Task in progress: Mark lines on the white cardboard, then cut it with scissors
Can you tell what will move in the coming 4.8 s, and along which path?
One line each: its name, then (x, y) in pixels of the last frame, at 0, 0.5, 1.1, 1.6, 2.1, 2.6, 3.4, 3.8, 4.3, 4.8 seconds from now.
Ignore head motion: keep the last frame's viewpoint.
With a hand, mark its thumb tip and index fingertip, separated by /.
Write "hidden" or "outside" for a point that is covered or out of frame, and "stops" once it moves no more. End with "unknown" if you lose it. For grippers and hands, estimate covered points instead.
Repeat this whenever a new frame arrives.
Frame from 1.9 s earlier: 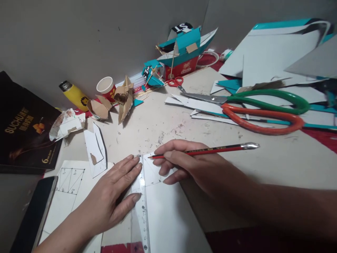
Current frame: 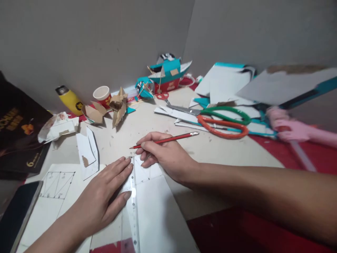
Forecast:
red and black pencil: (164, 141) (177, 135) (176, 134) (178, 134) (177, 135) (174, 138) (172, 147) (173, 147) (173, 144) (173, 144)
clear plastic ruler: (130, 207) (135, 200) (133, 203) (132, 206) (132, 206) (132, 204) (132, 204) (133, 208) stops
right hand: (140, 147)/(138, 146) (146, 141)/(148, 141) (146, 142)/(147, 144) (147, 140)/(148, 144) (146, 139)/(145, 143) (145, 143)/(144, 147) (145, 158)/(142, 158) (146, 154)/(143, 158) stops

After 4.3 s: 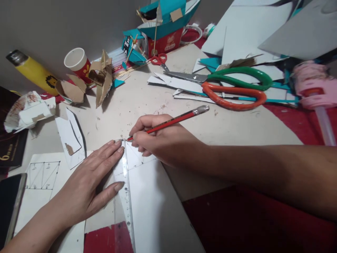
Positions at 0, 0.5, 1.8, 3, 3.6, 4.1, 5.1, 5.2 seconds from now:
red and black pencil: (167, 124) (168, 123) (161, 131) (161, 132) (162, 131) (162, 134) (161, 142) (160, 143)
right hand: (136, 138)/(133, 142) (137, 137)/(134, 141) (132, 143)/(130, 146) (132, 141)/(129, 146) (134, 147)/(130, 151) (134, 153)/(132, 157) (135, 161)/(129, 170) (135, 162)/(130, 172)

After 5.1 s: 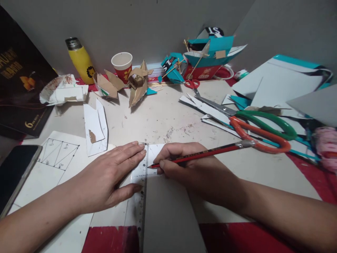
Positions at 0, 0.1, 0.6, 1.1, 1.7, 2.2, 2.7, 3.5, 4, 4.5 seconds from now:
red and black pencil: (200, 155) (201, 155) (200, 160) (201, 157) (197, 160) (196, 152) (198, 148) (198, 143) (203, 140) (200, 142)
clear plastic ruler: (137, 201) (137, 201) (137, 201) (137, 200) (136, 200) (137, 197) (137, 197) (137, 198) (134, 197) (131, 199)
right hand: (164, 166)/(158, 172) (164, 167)/(159, 174) (163, 172)/(160, 179) (168, 171)/(164, 177) (165, 175)/(160, 179) (161, 164)/(157, 168) (161, 158)/(156, 161) (157, 146)/(156, 150) (160, 140)/(159, 143) (159, 147)/(159, 147)

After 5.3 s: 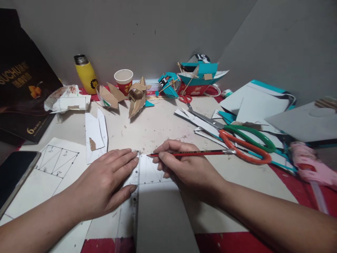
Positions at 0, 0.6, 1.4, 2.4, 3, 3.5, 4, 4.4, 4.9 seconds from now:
red and black pencil: (191, 153) (174, 162) (179, 158) (251, 139) outside outside outside outside (235, 236)
clear plastic ruler: (129, 207) (129, 207) (117, 204) (175, 122) (234, 201) (225, 208) (215, 196) (201, 202) (170, 212)
white cardboard piece with pencil lines: (162, 212) (162, 212) (162, 212) (162, 212) (162, 212) (167, 220) (172, 229) (185, 247) (187, 246)
left hand: (132, 186)/(142, 162) (127, 172)/(131, 149) (105, 141)/(105, 136) (138, 158)/(132, 145) unknown
right hand: (156, 156)/(156, 158) (155, 153)/(150, 145) (158, 148)/(154, 142) (207, 129)/(183, 106) (258, 234)/(226, 176) outside/(214, 182) (238, 234)/(208, 187) (234, 236)/(205, 194) unknown

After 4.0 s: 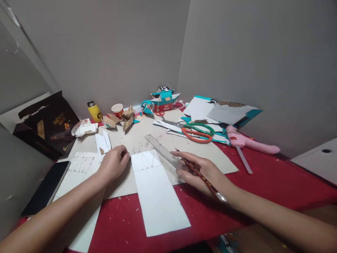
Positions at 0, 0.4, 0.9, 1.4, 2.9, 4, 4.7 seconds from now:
red and black pencil: (200, 174) (192, 177) (177, 172) (165, 168) stops
clear plastic ruler: (170, 158) (162, 161) (149, 171) (154, 181) (150, 181) stops
white cardboard piece with pencil lines: (157, 190) (161, 191) (155, 182) (158, 181) stops
left hand: (130, 155)/(129, 155) (152, 199)/(145, 172) (131, 180)/(134, 167) (138, 185)/(137, 168) stops

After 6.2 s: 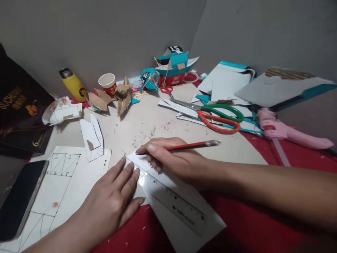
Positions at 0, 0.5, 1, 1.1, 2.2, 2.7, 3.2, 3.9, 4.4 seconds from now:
red and black pencil: (178, 148) (164, 149) (161, 151) (160, 151) (163, 145) (165, 143) (167, 143) (176, 148) (183, 149)
clear plastic ruler: (164, 196) (159, 190) (158, 191) stops
right hand: (144, 147)/(138, 157) (137, 156)/(136, 159) (134, 156)/(134, 161) (134, 156)/(134, 161) (139, 155)/(140, 160) (142, 157)/(143, 162) (145, 158)/(149, 163) (150, 164)/(152, 170) (154, 166)/(154, 173)

